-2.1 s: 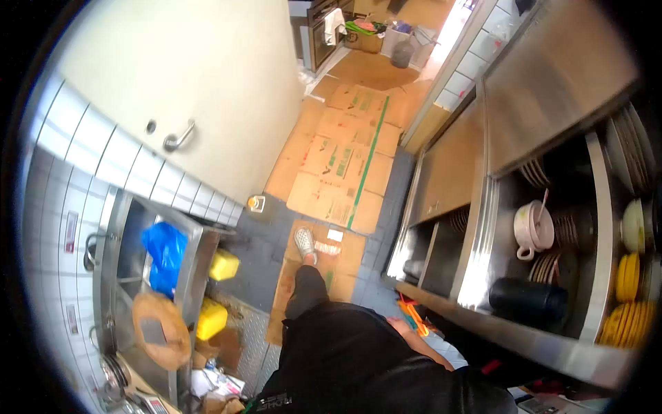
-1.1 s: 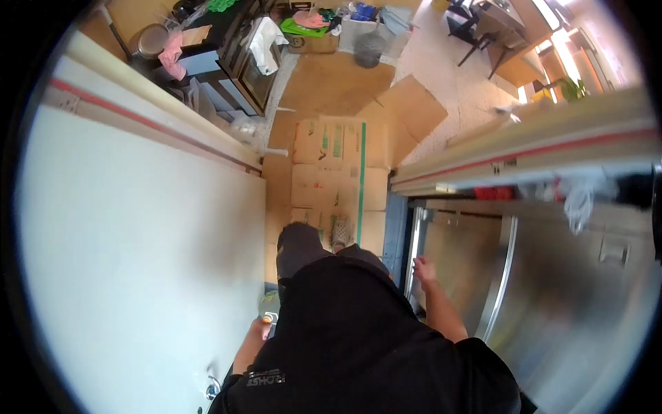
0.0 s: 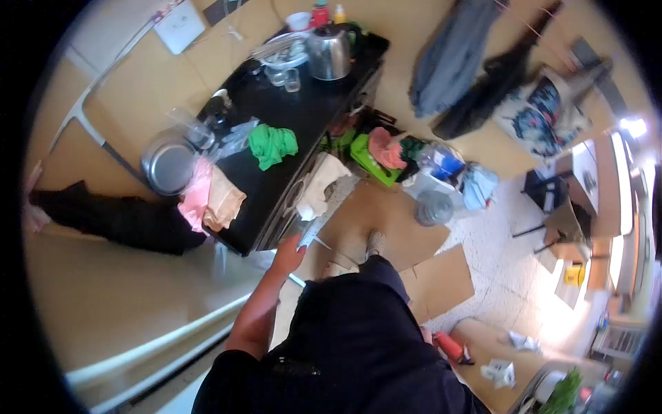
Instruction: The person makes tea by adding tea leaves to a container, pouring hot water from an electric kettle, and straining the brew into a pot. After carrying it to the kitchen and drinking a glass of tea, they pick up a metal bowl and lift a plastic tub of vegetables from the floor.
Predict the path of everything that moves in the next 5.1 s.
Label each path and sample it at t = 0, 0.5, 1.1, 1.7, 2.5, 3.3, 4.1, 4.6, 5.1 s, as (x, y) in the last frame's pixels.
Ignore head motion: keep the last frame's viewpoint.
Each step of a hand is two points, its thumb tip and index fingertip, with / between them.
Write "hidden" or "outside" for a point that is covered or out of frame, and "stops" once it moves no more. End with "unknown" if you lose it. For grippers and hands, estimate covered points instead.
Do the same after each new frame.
green cloth: (272, 144) (272, 144) (247, 153) (232, 169) stops
black brewing pot: (215, 116) (215, 116) (215, 116) (221, 119) (276, 116) (261, 116) stops
black pot lid: (211, 110) (211, 110) (211, 110) (216, 112) (271, 107) (261, 113) (236, 118) stops
crumpled clear plastic glove: (236, 138) (236, 138) (227, 143) (217, 152) stops
left hand: (303, 247)/(300, 234) (286, 187)/(270, 176) (267, 157)/(259, 142) (230, 122)/(223, 129) (277, 112)/(253, 104) (273, 102)/(253, 96) (252, 118)/(239, 121) (261, 150)/(249, 159) (275, 147)/(265, 155)
right hand: (410, 326)/(412, 326) (459, 215)/(459, 214) (437, 226)/(438, 224) (426, 183)/(428, 181) (320, 31)/(323, 14) (362, 29)/(362, 26) (365, 46)/(368, 36) (343, 26)/(357, 23) (359, 22)/(366, 27)

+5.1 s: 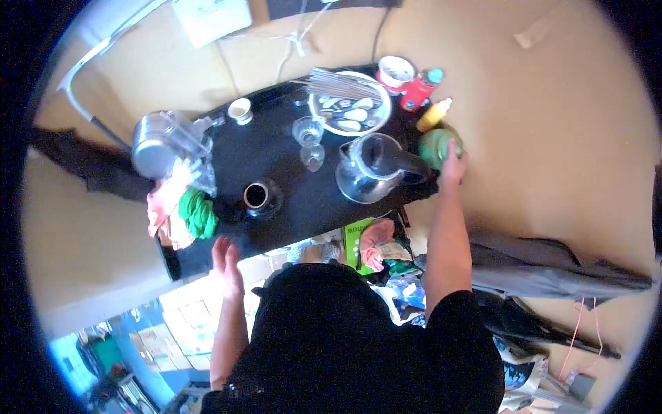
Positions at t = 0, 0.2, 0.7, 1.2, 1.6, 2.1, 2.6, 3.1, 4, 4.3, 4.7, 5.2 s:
green ceramic tea jar: (439, 149) (440, 157) (458, 213) (347, 243) (279, 224) (268, 221) (268, 221) (273, 221) stops
green ceramic jar lid: (444, 146) (449, 154) (464, 212) (363, 238) (284, 217) (273, 217) (273, 216) (283, 206) (314, 199) stops
left hand: (229, 247)/(222, 237) (249, 232)/(240, 223) (247, 197)/(231, 195) (295, 264)/(288, 227) (280, 252)/(253, 210) (281, 245)/(245, 203) (280, 242)/(248, 202) (281, 244)/(249, 202) (263, 230)/(264, 220) (262, 220)/(262, 221) (238, 231)/(236, 227) (257, 228)/(253, 218)
right hand: (452, 139)/(457, 145) (461, 150)/(456, 150) (483, 214)/(469, 202) (372, 228)/(361, 222) (269, 218)/(291, 194) (257, 220)/(262, 195) (256, 220)/(259, 203) (274, 198)/(274, 190) (302, 201)/(314, 187) (301, 206)/(304, 192) (272, 219)/(268, 210) (268, 221)/(271, 194)

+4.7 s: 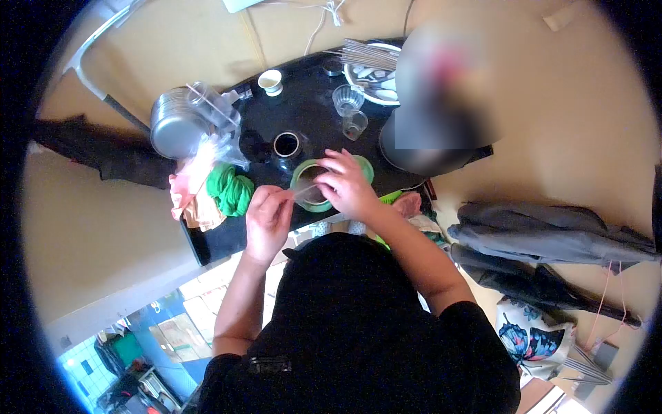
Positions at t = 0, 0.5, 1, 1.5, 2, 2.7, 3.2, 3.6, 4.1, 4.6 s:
clear plastic bag of tea leaves: (309, 187) (320, 186) (323, 190) (324, 196) stops
left hand: (290, 199)/(290, 194) (307, 196)/(303, 186) (328, 218)/(331, 213) (332, 229)/(328, 217) (327, 215)/(320, 203) (318, 199)/(325, 190) (323, 185)/(319, 186) stops
right hand: (322, 186)/(319, 177) (325, 186)/(330, 156) (346, 194)/(336, 173) (342, 192)/(341, 178) (336, 182)/(337, 182) (342, 181)/(334, 176) stops

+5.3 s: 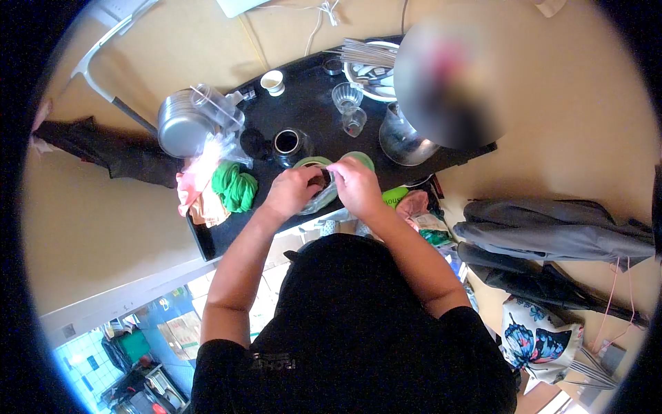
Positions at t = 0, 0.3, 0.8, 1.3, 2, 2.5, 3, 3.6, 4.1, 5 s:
clear plastic bag of tea leaves: (322, 191) (321, 190) (320, 186) (320, 186) (320, 186) (320, 186) (320, 186) (317, 185) stops
pinch of tea leaves: (322, 178) (320, 178) (318, 179) (313, 178) (286, 140) hidden hidden hidden hidden hidden
left hand: (319, 187)/(321, 175) (317, 186)/(318, 173) (317, 187)/(317, 174) (312, 176)/(311, 168) (285, 141)/(283, 137) (289, 138)/(283, 134) (286, 139)/(285, 134) (285, 203)/(286, 195) (313, 202)/(320, 177) (303, 184)/(309, 175)
right hand: (336, 173)/(331, 167) (335, 177)/(335, 164) (355, 188)/(359, 170) (382, 200)/(387, 185) (386, 205)/(390, 191) (386, 208)/(390, 196) (384, 207)/(387, 194) (339, 192)/(337, 179) (330, 196)/(326, 186) (364, 180)/(368, 169)

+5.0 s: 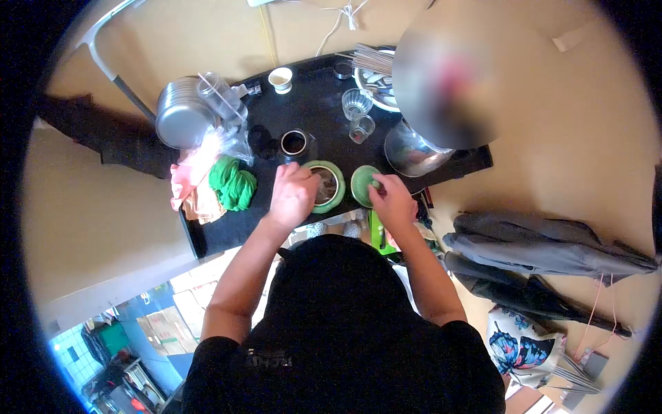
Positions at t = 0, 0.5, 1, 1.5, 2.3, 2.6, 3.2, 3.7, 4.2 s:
green ceramic tea jar: (321, 186) (321, 186) (321, 186) (321, 186) (338, 200) (409, 220) (481, 175) (472, 143) (481, 144)
green ceramic jar lid: (367, 186) (327, 188) (315, 184) (312, 184) (346, 199) (422, 224) (493, 182) (479, 141) (480, 142)
clear plastic bag of tea leaves: (324, 186) (308, 187) hidden hidden hidden hidden hidden hidden hidden
left hand: (310, 188)/(318, 180) (279, 189)/(284, 166) (286, 200)/(285, 178) (250, 193)/(223, 168) (327, 223)/(320, 190) (384, 244)/(394, 208) (358, 234)/(357, 204) (344, 232)/(334, 206) (262, 223)/(241, 201)
right hand: (370, 188)/(374, 177) (330, 193)/(331, 178) (315, 189)/(313, 175) (305, 217)/(305, 163) (349, 208)/(358, 182) (436, 230)/(423, 215) (498, 184)/(487, 175) (481, 141)/(486, 150) (473, 140)/(481, 124)

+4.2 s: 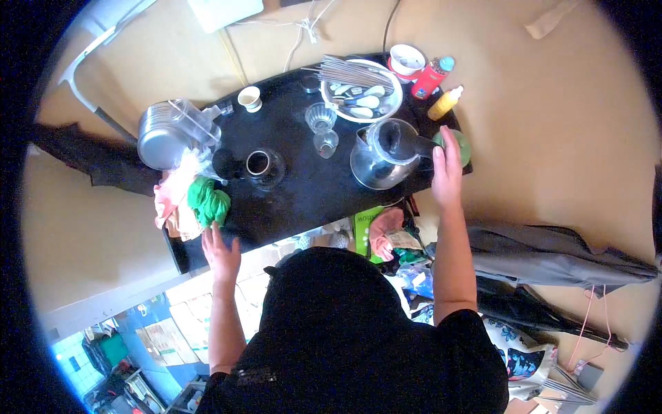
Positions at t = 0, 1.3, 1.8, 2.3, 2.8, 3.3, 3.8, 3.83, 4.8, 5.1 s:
left hand: (235, 241)/(213, 220) (158, 241)/(157, 243) (159, 239)/(158, 240) (160, 239)/(161, 243) (160, 238)/(159, 241) (160, 238)/(161, 243) (160, 239)/(161, 244) (161, 239)/(161, 243) (165, 245)/(161, 243) (160, 242)/(160, 243)
right hand: (436, 149)/(445, 130) (431, 215)/(453, 204) (408, 138)/(436, 114) (416, 121)/(438, 92) (426, 120)/(445, 94) unknown

